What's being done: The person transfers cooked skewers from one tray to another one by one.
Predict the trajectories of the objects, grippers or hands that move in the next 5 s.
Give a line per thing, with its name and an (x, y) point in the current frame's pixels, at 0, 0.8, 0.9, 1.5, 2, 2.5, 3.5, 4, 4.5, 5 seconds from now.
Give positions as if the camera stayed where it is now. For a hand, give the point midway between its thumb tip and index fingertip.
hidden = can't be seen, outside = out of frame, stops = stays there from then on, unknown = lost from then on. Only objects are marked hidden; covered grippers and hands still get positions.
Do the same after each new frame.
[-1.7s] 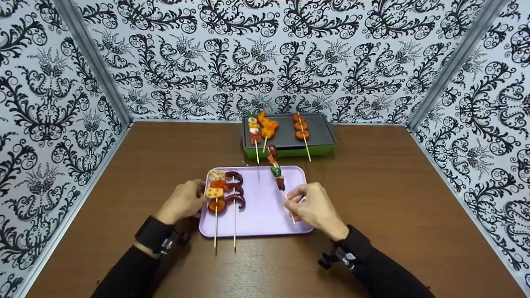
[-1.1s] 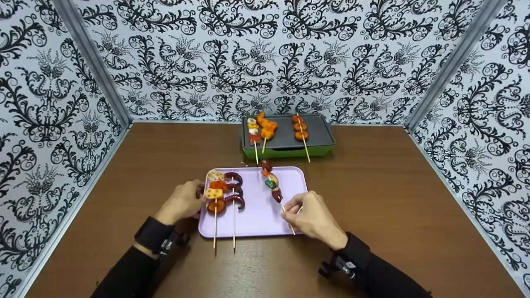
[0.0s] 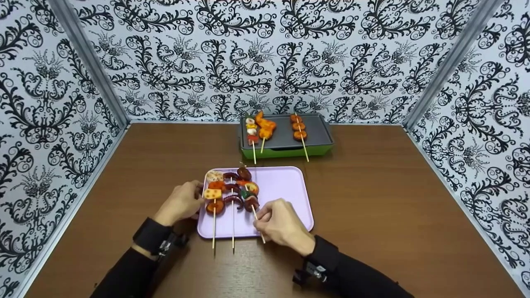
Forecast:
right hand: (258, 225) (247, 228) (248, 227) (252, 220) (259, 210) (265, 202) (287, 170) (300, 152) (307, 147) (305, 146)

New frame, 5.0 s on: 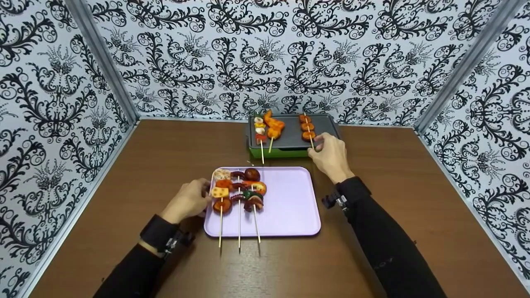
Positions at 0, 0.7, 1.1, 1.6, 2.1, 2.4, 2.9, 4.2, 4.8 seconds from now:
skewer of three orange-brown rounds: (308, 130) (307, 130) (307, 130) (308, 132) (308, 132) (308, 132) (308, 131) (305, 136) (302, 142)
right hand: (314, 147) (315, 148) (316, 151) (315, 155) (315, 157) (313, 157) (312, 157) (307, 167) (305, 176)

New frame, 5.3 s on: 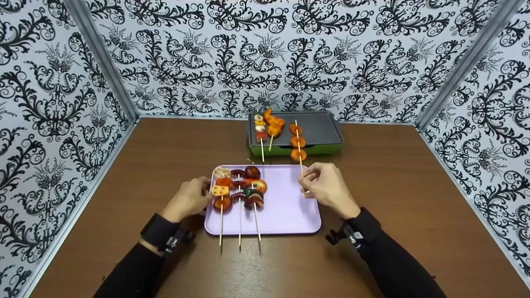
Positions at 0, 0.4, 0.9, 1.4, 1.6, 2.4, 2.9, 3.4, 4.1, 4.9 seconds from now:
skewer of three orange-brown rounds: (298, 146) (296, 152) (292, 162) (289, 169) (287, 173) (276, 184) (272, 189) stops
right hand: (302, 181) (300, 190) (299, 200) (296, 207) (294, 210) (284, 221) (280, 225) (280, 227) (277, 228) (279, 221)

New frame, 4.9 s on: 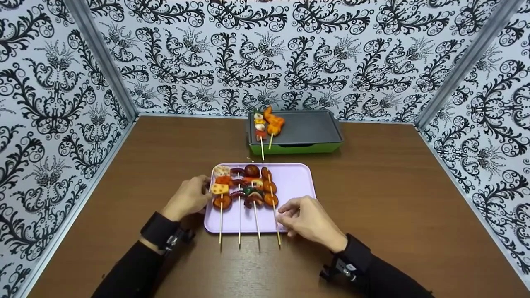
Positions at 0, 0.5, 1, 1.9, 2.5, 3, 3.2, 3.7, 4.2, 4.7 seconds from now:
right hand: (279, 219) (283, 211) (289, 191) (284, 159) (273, 150) (266, 149) (266, 150) (263, 151) (262, 153) (262, 156)

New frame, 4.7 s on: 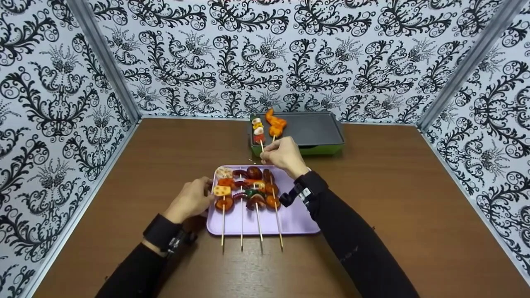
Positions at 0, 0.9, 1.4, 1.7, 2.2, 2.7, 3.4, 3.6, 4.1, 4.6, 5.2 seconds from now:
white, yellow and red vegetable skewer: (258, 131) (258, 131) (258, 131) (257, 132) (260, 133) (263, 138) (274, 141) (278, 144) (286, 150) (291, 155) (292, 164)
right hand: (264, 157) (263, 155) (264, 155) (264, 157) (266, 160) (270, 168) (280, 176) (284, 179) (291, 187) (295, 194) (298, 203)

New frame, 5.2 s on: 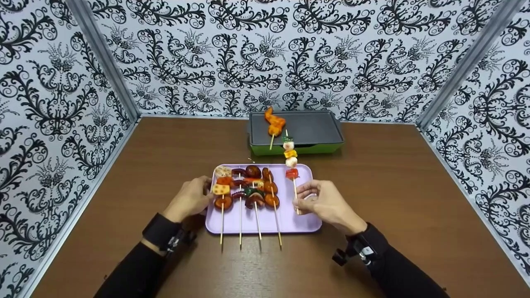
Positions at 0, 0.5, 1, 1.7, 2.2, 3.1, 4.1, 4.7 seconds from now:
white, yellow and red vegetable skewer: (291, 162) (290, 170) (289, 178) (287, 186) (284, 190) stops
right hand: (297, 201) (298, 210) (297, 217) (297, 223) (295, 227) (293, 230) (294, 229) (294, 225)

